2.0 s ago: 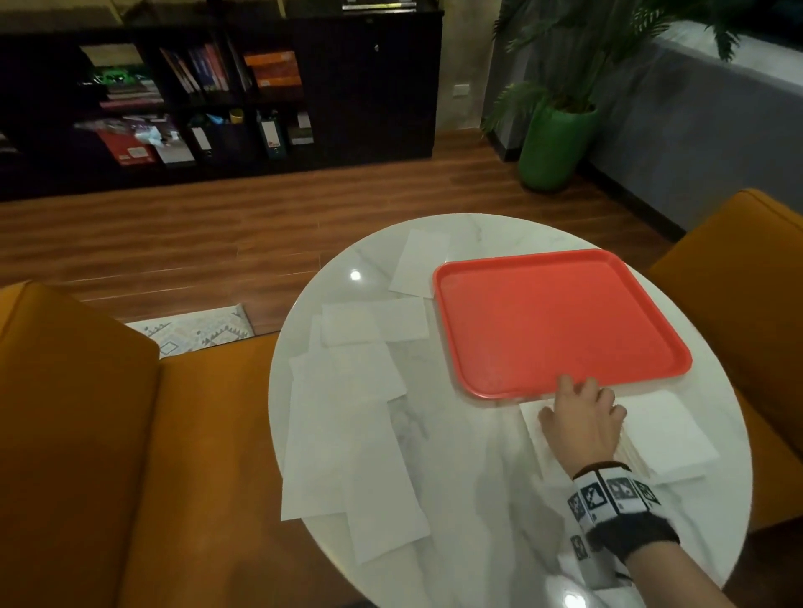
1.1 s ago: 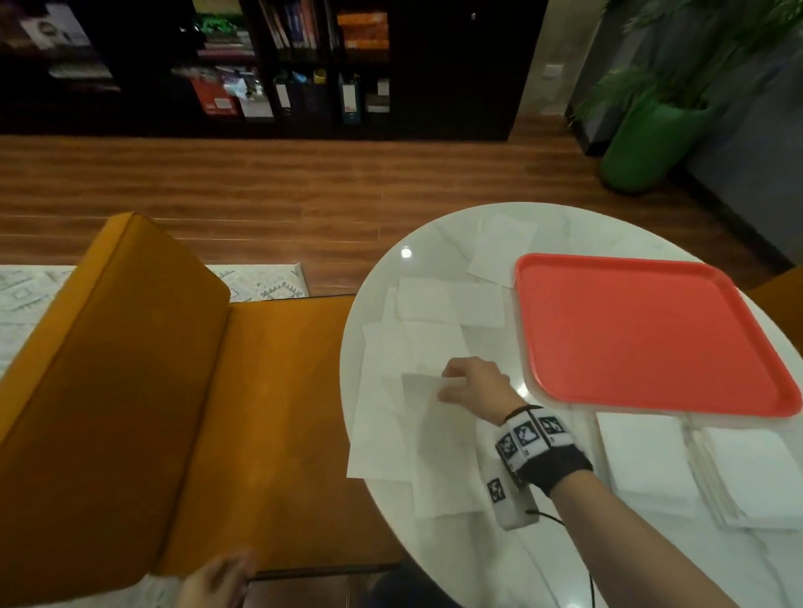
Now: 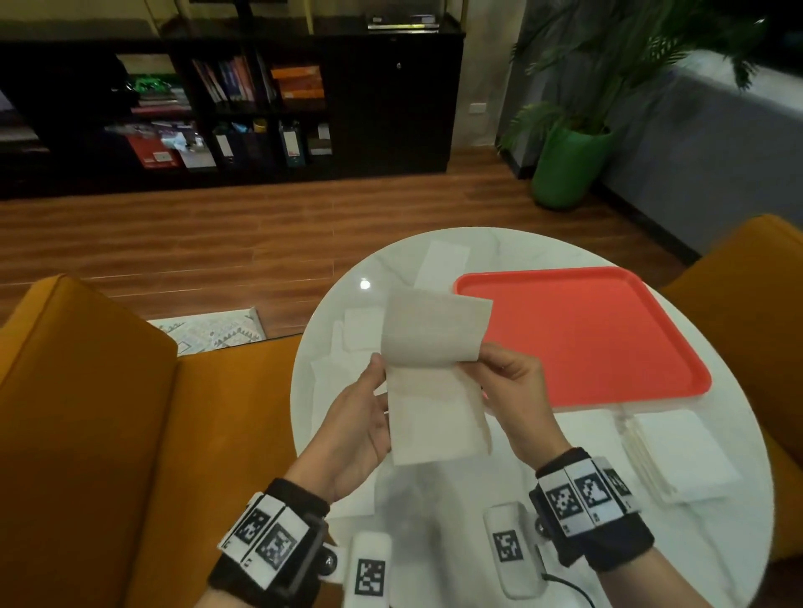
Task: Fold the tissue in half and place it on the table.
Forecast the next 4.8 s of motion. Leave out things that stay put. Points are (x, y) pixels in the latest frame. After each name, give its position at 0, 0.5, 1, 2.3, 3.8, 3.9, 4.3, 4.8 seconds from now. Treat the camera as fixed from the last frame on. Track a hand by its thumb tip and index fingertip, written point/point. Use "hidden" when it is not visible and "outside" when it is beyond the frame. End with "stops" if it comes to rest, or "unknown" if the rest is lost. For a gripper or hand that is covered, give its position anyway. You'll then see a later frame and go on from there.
white paper tissue: (435, 380) (443, 405) (439, 412) hidden (592, 435) stops
white paper tissue: (356, 500) (356, 500) (356, 500) (356, 500) hidden hidden (380, 388) (443, 388)
left hand: (381, 353)/(414, 355) (414, 368)/(423, 354) (416, 359)/(429, 357) unknown
right hand: (458, 361)/(449, 349) (464, 367)/(452, 359) (444, 374)/(446, 359) unknown

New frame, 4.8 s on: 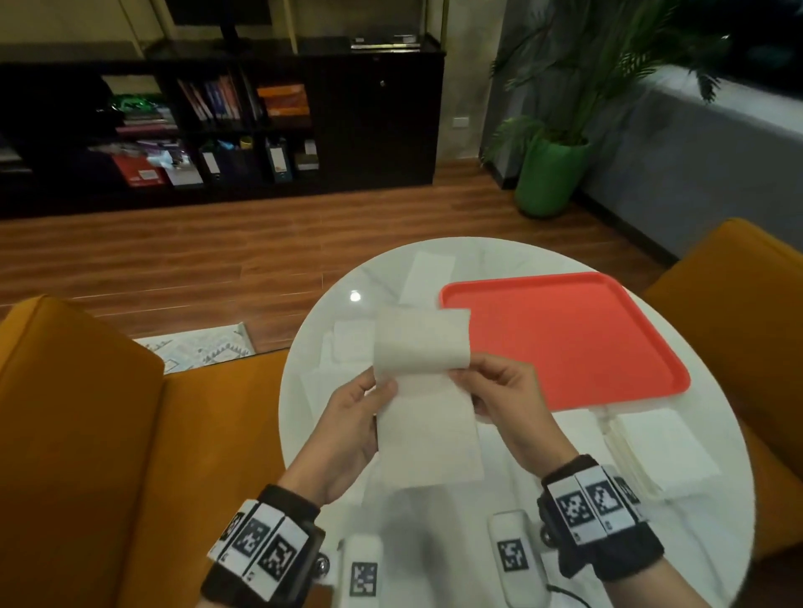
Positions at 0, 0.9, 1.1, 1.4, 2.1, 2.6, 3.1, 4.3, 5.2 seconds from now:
white paper tissue: (427, 395) (435, 408) (436, 409) (433, 420) (464, 431) (547, 426) hidden (564, 430) (564, 430)
white paper tissue: (366, 390) (366, 390) (366, 390) (366, 390) (366, 390) (366, 390) (366, 390) hidden (388, 435)
left hand: (392, 373)/(410, 359) (421, 376)/(421, 356) (421, 376)/(427, 356) (415, 363)/(427, 364) (431, 365)/(451, 380) (414, 422)/(423, 424) unknown
right hand: (455, 371)/(442, 363) (480, 361)/(463, 340) (447, 375)/(446, 370) (435, 375)/(443, 380) (477, 369)/(470, 372) (572, 429)/(560, 419) unknown

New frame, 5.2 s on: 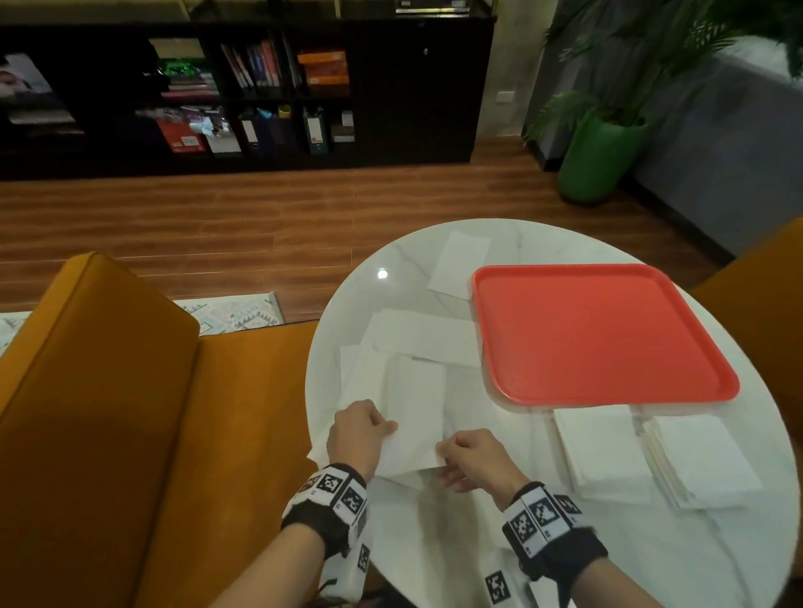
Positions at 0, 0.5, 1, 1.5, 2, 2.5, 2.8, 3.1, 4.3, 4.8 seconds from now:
white paper tissue: (427, 337) (427, 337) (415, 332) (399, 332) (407, 328) (459, 366) (473, 373) (473, 381) (487, 416) (559, 421)
white paper tissue: (412, 414) (411, 446) stops
left hand: (392, 417)/(381, 425) (388, 436)/(369, 445) (379, 433)/(379, 428) (354, 417)/(361, 410) (395, 324)/(396, 311) (394, 305)/(433, 311) (458, 338)/(460, 329) (476, 363)/(458, 332) (471, 341)/(472, 347) (467, 361)/(475, 362)
right hand: (441, 446)/(441, 461) (455, 450)/(455, 455) (446, 351)/(441, 335) (426, 344)/(435, 337) (425, 323)/(417, 316) (489, 333)/(480, 331) (502, 333)/(489, 330) (502, 335)/(489, 332) (487, 344)/(486, 359) (577, 414)/(567, 420)

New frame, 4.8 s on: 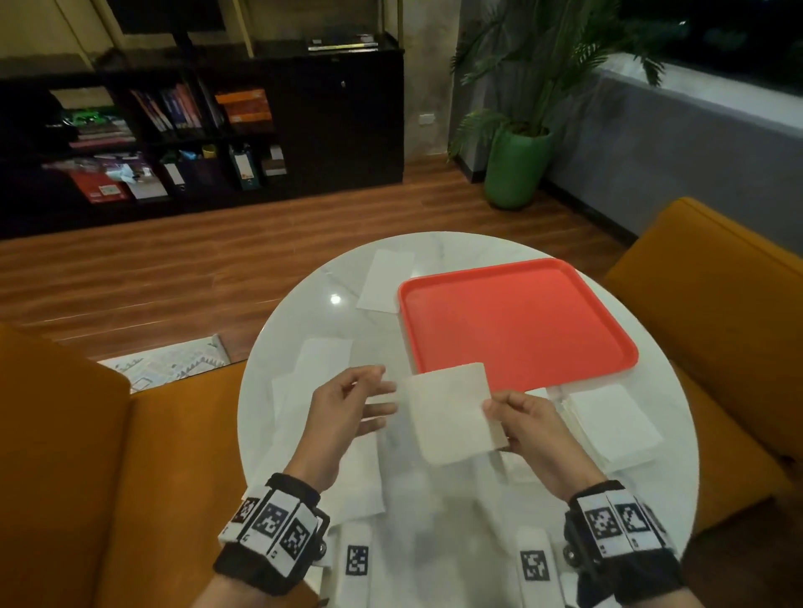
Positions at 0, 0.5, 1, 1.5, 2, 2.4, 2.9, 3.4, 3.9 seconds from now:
white paper tissue: (453, 412) (491, 416) (523, 419) stops
white paper tissue: (355, 476) (355, 476) (355, 476) (355, 476) (338, 441) (321, 404) (347, 400) (370, 402) (368, 407)

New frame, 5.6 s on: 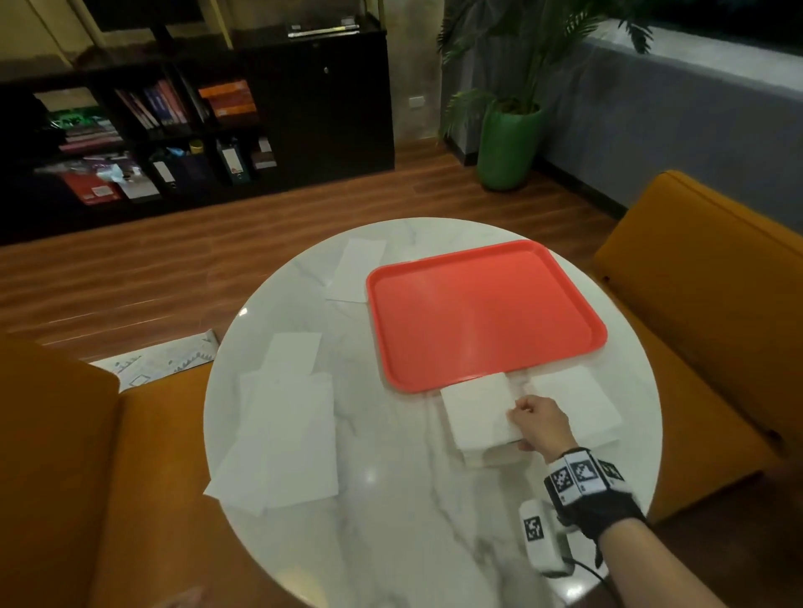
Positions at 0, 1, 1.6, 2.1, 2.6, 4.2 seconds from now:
white paper tissue: (300, 439) (300, 439) (306, 413) (316, 411) (325, 403) (340, 382)

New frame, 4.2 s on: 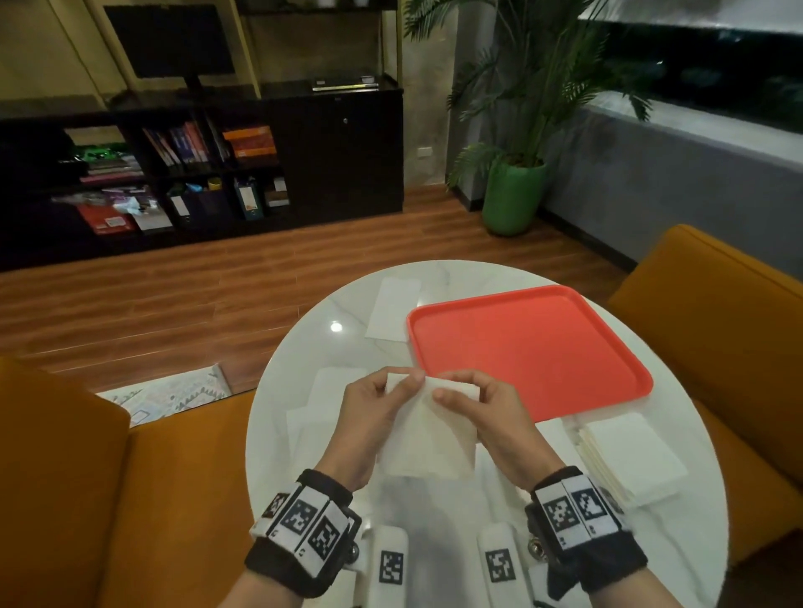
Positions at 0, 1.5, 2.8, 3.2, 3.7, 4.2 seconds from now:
white paper tissue: (429, 426) hidden (546, 443) stops
white paper tissue: (302, 510) (302, 510) hidden (322, 424) (335, 420) (330, 440)

